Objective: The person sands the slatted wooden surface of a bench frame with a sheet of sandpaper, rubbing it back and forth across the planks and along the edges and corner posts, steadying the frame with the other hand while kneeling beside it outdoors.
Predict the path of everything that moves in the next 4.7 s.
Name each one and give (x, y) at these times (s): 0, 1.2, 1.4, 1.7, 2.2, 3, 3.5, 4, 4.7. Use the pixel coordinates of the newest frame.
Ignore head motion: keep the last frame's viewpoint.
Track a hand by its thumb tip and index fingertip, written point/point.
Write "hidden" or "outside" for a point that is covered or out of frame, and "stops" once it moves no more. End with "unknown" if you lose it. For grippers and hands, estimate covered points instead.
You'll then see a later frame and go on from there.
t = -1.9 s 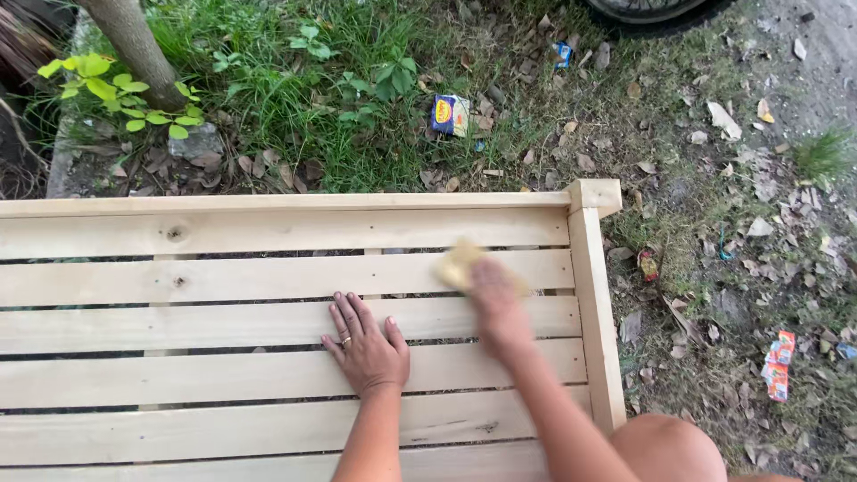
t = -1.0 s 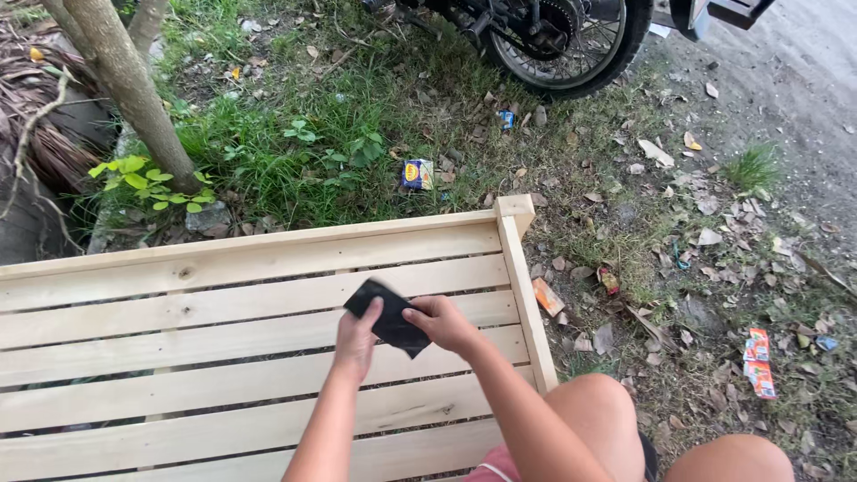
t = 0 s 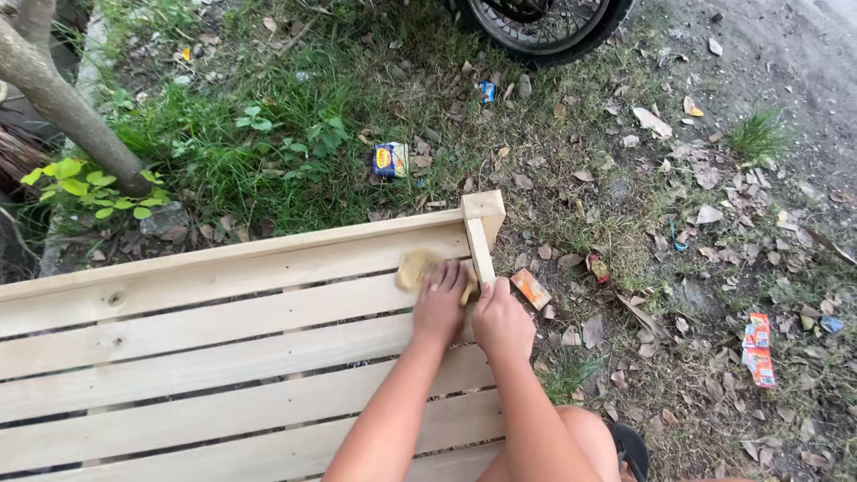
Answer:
sandpaper sheet, tan-backed with black grit: (434, 274) (314, 304) (346, 298) (393, 283) (399, 282) (310, 298) (335, 276) (347, 279) (331, 292)
left hand: (459, 298)/(462, 268) (347, 312)/(342, 286) (377, 299)/(372, 266) (414, 297)/(419, 277) (425, 303)/(425, 274) (345, 314)/(343, 288) (354, 276)/(363, 277) (375, 275)/(385, 275) (350, 293)/(363, 279)
right hand: (487, 287)/(495, 296) (481, 285)/(503, 252) (483, 285)/(504, 257) (450, 312)/(449, 275) (442, 312)/(464, 279) (448, 317)/(464, 283) (442, 319)/(455, 283) stops

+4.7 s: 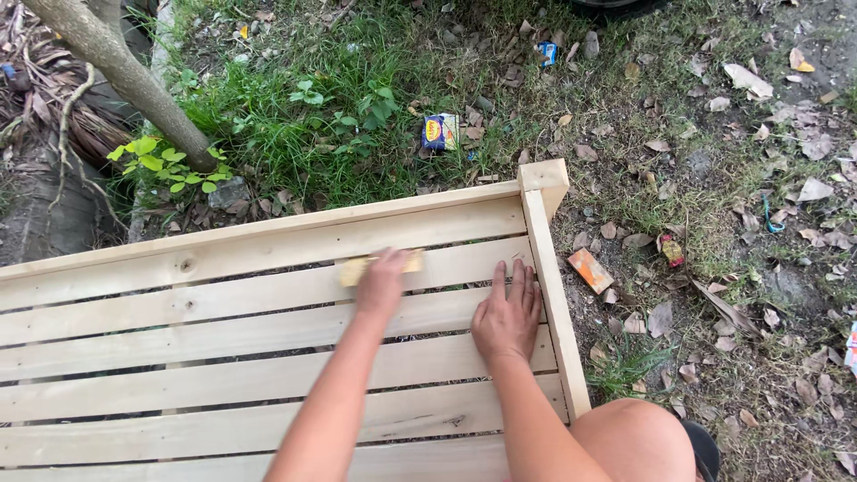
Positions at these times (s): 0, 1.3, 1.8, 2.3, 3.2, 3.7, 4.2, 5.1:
sandpaper sheet, tan-backed with black grit: (380, 266) (473, 254) (476, 255) (477, 256) (428, 270) (367, 282) (304, 275) (486, 245)
left hand: (398, 268)/(412, 254) (475, 260)/(486, 245) (485, 256)/(490, 248) (486, 258)/(490, 247) (437, 278)/(446, 257) (388, 291)/(383, 266) (337, 272)/(323, 252) (492, 271)/(497, 247)
right hand: (488, 301)/(504, 262) (493, 300)/(508, 265) (488, 295)/(507, 260) (487, 295)/(507, 261) (491, 303)/(505, 265) (488, 297)/(513, 263) (486, 295)/(511, 261) (500, 296)/(521, 263)

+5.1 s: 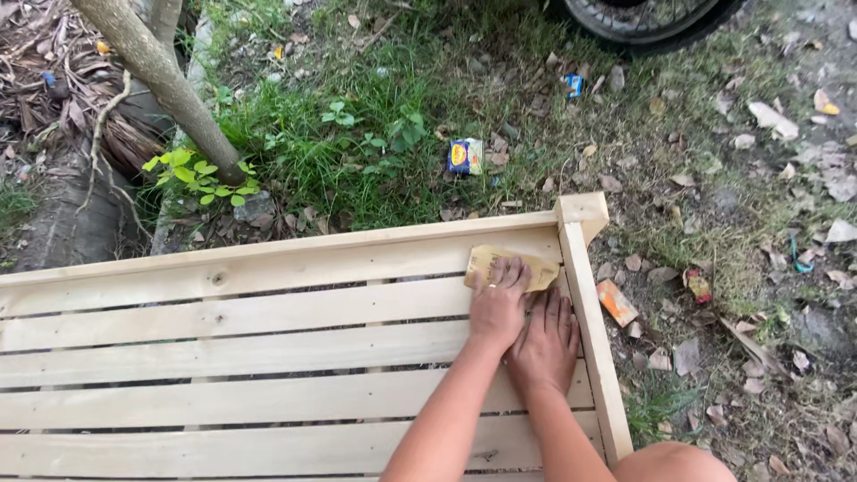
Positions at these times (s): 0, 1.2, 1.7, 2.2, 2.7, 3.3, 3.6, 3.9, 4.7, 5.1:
sandpaper sheet, tan-backed with black grit: (510, 270) (491, 253) (366, 268) (405, 257) (516, 252) (484, 296) (484, 296) (484, 296) (555, 258) (559, 268)
left hand: (515, 297)/(521, 273) (505, 271)/(505, 249) (389, 274)/(380, 253) (417, 277)/(423, 268) (539, 273)/(543, 254) (441, 322)/(428, 285) (387, 323)/(364, 295) (395, 324)/(371, 296) stops
right hand: (524, 323)/(546, 290) (525, 323)/(548, 289) (522, 324)/(544, 292) (524, 323)/(545, 290) (521, 321)/(544, 290) (522, 315)/(551, 283) (532, 318)/(559, 285) (518, 315)/(533, 263) (539, 290)/(555, 255) (518, 261)/(555, 233)

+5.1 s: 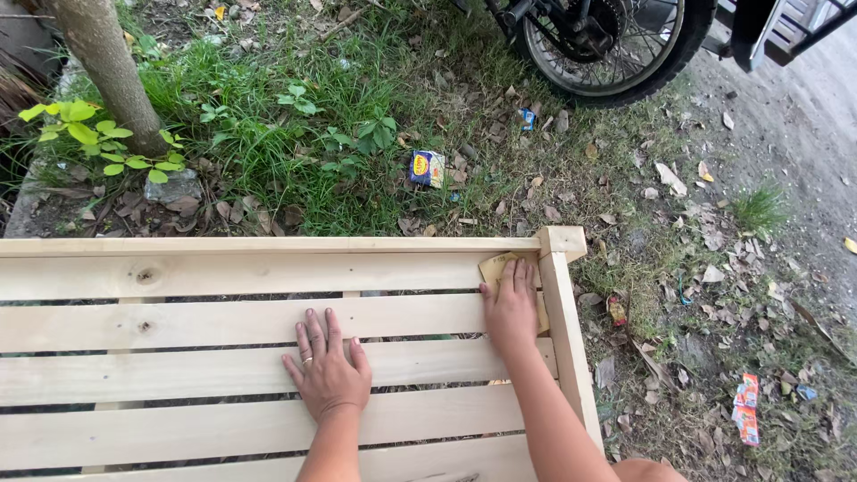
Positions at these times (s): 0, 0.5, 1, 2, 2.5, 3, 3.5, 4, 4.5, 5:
sandpaper sheet, tan-backed with black grit: (514, 288) (480, 297) (435, 306) (465, 286) (458, 284) (416, 287) (440, 284) (416, 285) (423, 285) (402, 285)
right hand: (480, 279)/(515, 255) (455, 284)/(454, 264) (403, 295)/(403, 264) (442, 317)/(424, 296) (436, 312)/(424, 294) (392, 306)/(384, 293) (421, 307)/(409, 297) (392, 306)/(378, 297) (396, 307)/(387, 295) (373, 300)/(368, 291)

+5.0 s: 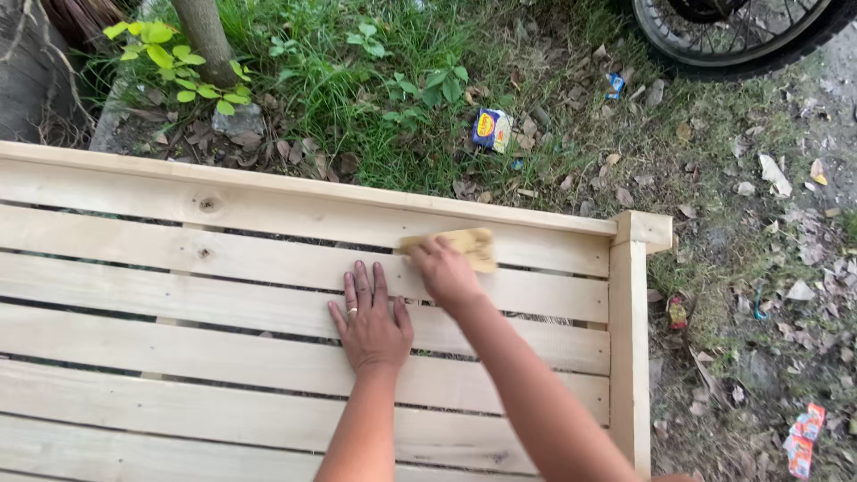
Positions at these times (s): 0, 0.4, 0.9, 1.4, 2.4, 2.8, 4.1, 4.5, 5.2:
sandpaper sheet, tan-backed with black grit: (449, 250) (515, 260) (533, 264) (549, 265) (540, 257) (449, 245) (450, 257) (559, 263) (475, 253)
right hand: (419, 261)/(414, 251) (478, 276)/(474, 264) (495, 279)/(485, 260) (513, 275)/(511, 266) (528, 274)/(549, 235) (462, 265)/(442, 241) (447, 273)/(456, 239) (540, 290)/(554, 247) (462, 275)/(485, 232)

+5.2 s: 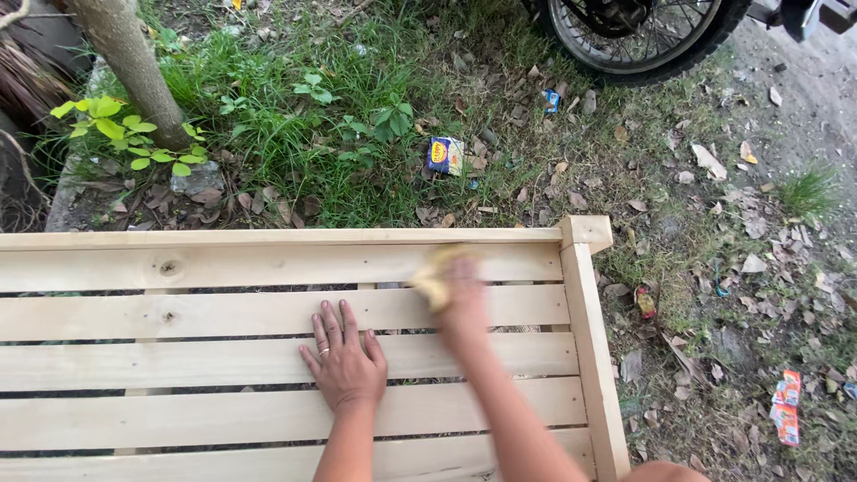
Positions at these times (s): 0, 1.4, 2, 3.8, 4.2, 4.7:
sandpaper sheet, tan-backed with black grit: (445, 274) (442, 301) (334, 271) (264, 261) (346, 285) (321, 270)
left hand: (367, 334)/(341, 301) (395, 294)/(406, 285) (349, 270)/(342, 252) (293, 286)/(300, 255) (340, 299)/(343, 268) (322, 284)/(311, 258)
right hand: (435, 298)/(451, 252) (449, 316)/(453, 317) (421, 323)/(432, 284) stops

